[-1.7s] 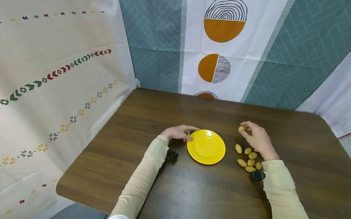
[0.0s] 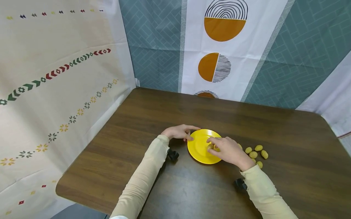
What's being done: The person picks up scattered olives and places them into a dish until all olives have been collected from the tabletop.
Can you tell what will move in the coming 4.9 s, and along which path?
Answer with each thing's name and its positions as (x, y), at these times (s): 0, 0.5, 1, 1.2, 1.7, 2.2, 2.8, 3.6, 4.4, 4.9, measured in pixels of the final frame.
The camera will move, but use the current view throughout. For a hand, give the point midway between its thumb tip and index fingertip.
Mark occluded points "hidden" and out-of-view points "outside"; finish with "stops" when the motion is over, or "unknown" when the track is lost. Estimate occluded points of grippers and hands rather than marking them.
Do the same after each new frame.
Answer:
yellow-green olive: (240, 147) (240, 147) (240, 147) (240, 147) (240, 147) (239, 148) (238, 148) (237, 144) (232, 136) (231, 137)
right hand: (207, 148) (210, 147) (221, 143) (225, 141) (235, 142) (239, 151) (239, 151) (238, 146) (234, 139) (232, 139)

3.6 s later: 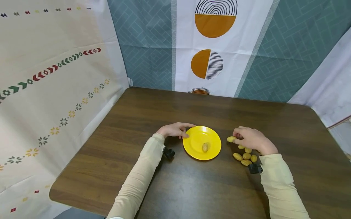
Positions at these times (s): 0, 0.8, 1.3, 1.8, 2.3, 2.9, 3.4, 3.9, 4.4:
yellow-green olive: (231, 139) (226, 132) (225, 133) (218, 134) (205, 137) (203, 142) (199, 143) stops
right hand: (232, 141) (228, 134) (226, 135) (218, 136) (206, 140) (204, 143) (208, 143) (219, 139) (233, 141)

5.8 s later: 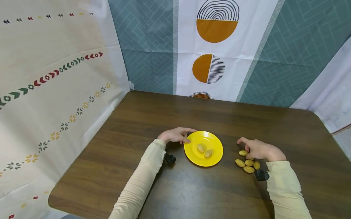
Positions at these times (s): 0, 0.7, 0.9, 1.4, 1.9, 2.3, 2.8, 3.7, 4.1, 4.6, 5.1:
yellow-green olive: (250, 156) (248, 144) (246, 140) (243, 130) (239, 125) (235, 125) (226, 129) (218, 139) (217, 141) (209, 144) (209, 144)
right hand: (241, 152) (243, 146) (244, 141) (243, 134) (239, 130) (234, 128) (225, 132) (216, 141) (215, 144) (215, 143) (219, 142)

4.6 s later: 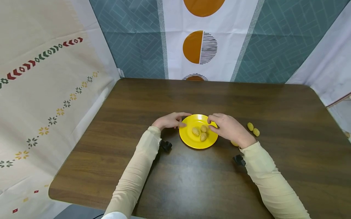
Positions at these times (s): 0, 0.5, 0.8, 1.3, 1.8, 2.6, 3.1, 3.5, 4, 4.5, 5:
yellow-green olive: (250, 127) (250, 127) (250, 127) (250, 127) hidden hidden (250, 127) (250, 128) (250, 128) (247, 118) (238, 116)
right hand: (208, 128) (211, 127) (211, 131) (214, 130) (224, 130) (233, 131) (249, 129) (248, 129) (248, 128) (245, 120) (236, 119)

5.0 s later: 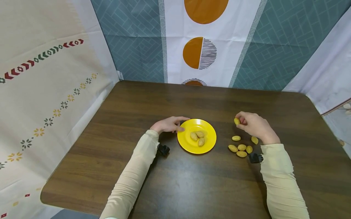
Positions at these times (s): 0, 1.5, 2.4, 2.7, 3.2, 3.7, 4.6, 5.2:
yellow-green olive: (237, 121) (212, 129) (207, 133) stops
yellow-green olive: (254, 140) (254, 140) (254, 140) (254, 140) (254, 140) (257, 140) (252, 138) (238, 135)
right hand: (235, 124) (210, 130) (223, 132) (236, 134) (253, 139) (254, 143) (250, 141) (236, 138)

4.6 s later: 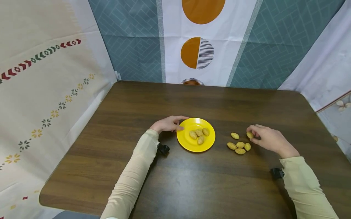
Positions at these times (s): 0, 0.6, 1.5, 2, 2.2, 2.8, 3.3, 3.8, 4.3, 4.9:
yellow-green olive: (250, 135) (236, 133) (211, 128) (201, 129) (201, 130) (189, 126) stops
right hand: (248, 138) (235, 136) (210, 130) (201, 133) (201, 133) (206, 131) (219, 132) (238, 134) (250, 145) (247, 145)

